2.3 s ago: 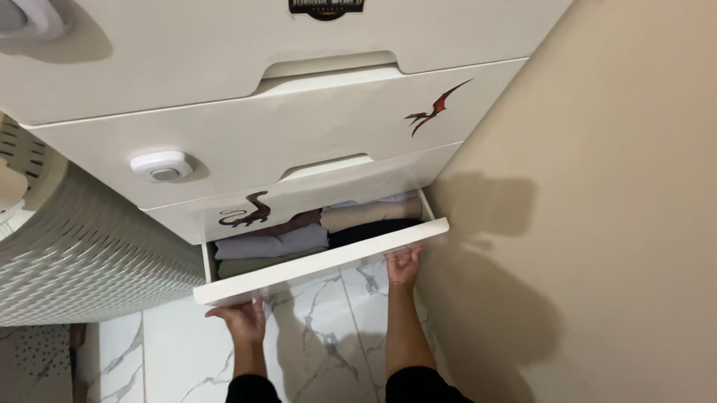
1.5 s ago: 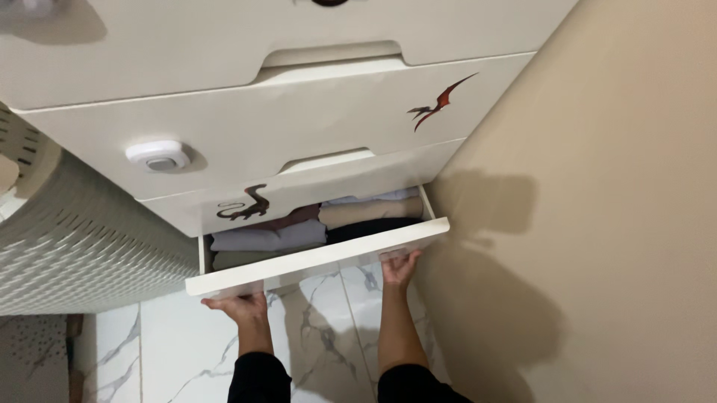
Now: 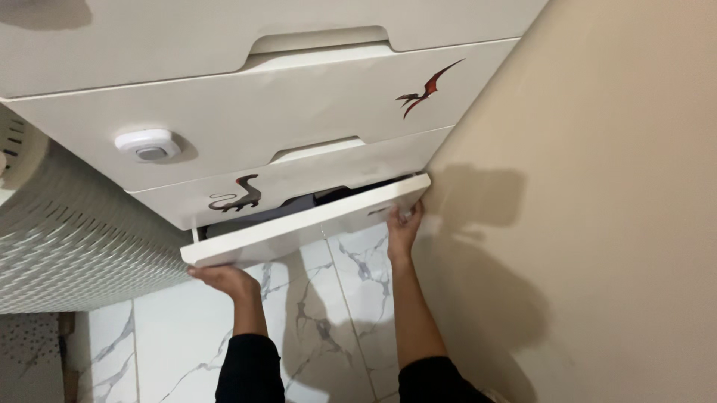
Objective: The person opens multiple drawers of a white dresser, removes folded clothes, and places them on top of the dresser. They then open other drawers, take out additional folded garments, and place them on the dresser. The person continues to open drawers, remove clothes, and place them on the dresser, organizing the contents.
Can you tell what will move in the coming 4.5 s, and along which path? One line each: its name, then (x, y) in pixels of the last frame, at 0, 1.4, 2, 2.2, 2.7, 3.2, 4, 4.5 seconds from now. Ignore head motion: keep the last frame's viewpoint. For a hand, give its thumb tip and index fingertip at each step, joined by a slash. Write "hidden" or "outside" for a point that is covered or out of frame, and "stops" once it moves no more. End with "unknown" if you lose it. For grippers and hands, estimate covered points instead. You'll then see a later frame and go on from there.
white bottom drawer: hidden (332, 256) (322, 303) stops
gray garment: hidden (297, 239) (287, 263) (296, 264) (280, 277) (123, 329) hidden hidden
left hand: (191, 273)/(192, 256) (264, 193)/(285, 176) (249, 281)/(235, 269) (251, 304)/(238, 294) (248, 311)/(229, 290) (137, 366)/(107, 336) unknown
right hand: (393, 209)/(414, 199) (351, 257)/(329, 260) (292, 277)/(308, 254) (252, 294)/(275, 256) (337, 264)/(335, 253) (255, 284)/(207, 238) unknown

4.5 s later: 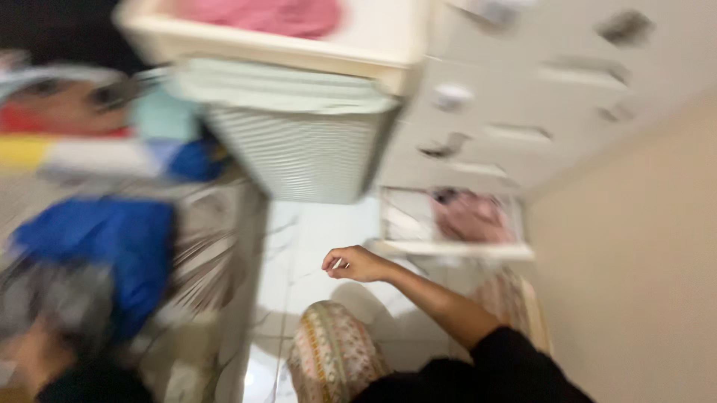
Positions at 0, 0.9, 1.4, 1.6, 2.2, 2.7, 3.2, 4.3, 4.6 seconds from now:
pink satin garment: (473, 217) (462, 244) (533, 227) (574, 210) (686, 170) hidden hidden outside outside
crumpled white cloth: hidden (409, 226) (422, 239) (421, 226) (413, 237) outside hidden outside outside
folded off-white cloth: hidden (436, 246) (433, 238) (445, 233) (446, 223) outside outside outside outside
right hand: (332, 270)/(328, 264) (474, 248)/(474, 243) (576, 223)/(575, 211) (622, 202)/(623, 194) outside unknown

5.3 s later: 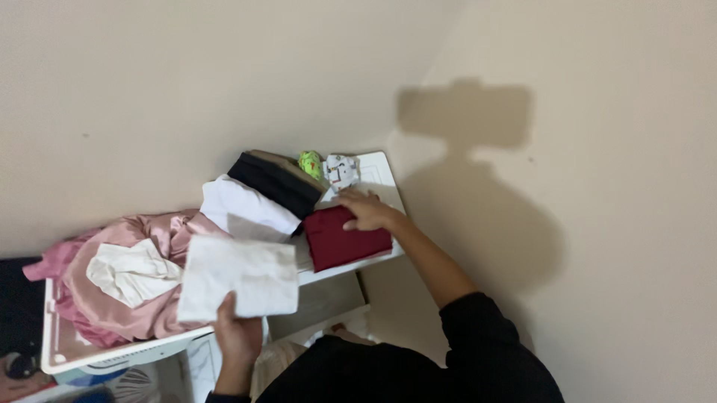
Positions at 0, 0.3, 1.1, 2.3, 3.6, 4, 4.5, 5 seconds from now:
folded off-white cloth: (240, 278) (231, 318) (217, 304) (248, 307) (307, 285) (307, 277) (276, 258) hidden
folded maroon garment: (347, 236) (347, 239) (378, 168) (360, 173) stops
folded lavender-white garment: (247, 210) (247, 210) (247, 210) (242, 221) (255, 254) (254, 221) (324, 259) (291, 254)
left hand: (232, 298)/(234, 280) (226, 335)/(219, 313) (210, 325)/(200, 302) (235, 317)/(244, 304) (234, 268)/(263, 239) (257, 234)/(276, 209) (304, 258)/(309, 246) (273, 257)/(260, 256)
right hand: (347, 228)/(336, 201) (355, 239)/(351, 220) (376, 166)/(385, 153) (257, 218)/(262, 204) (319, 238)/(318, 225) (316, 194)/(304, 198) (366, 240)/(356, 239) (337, 239)/(336, 243)

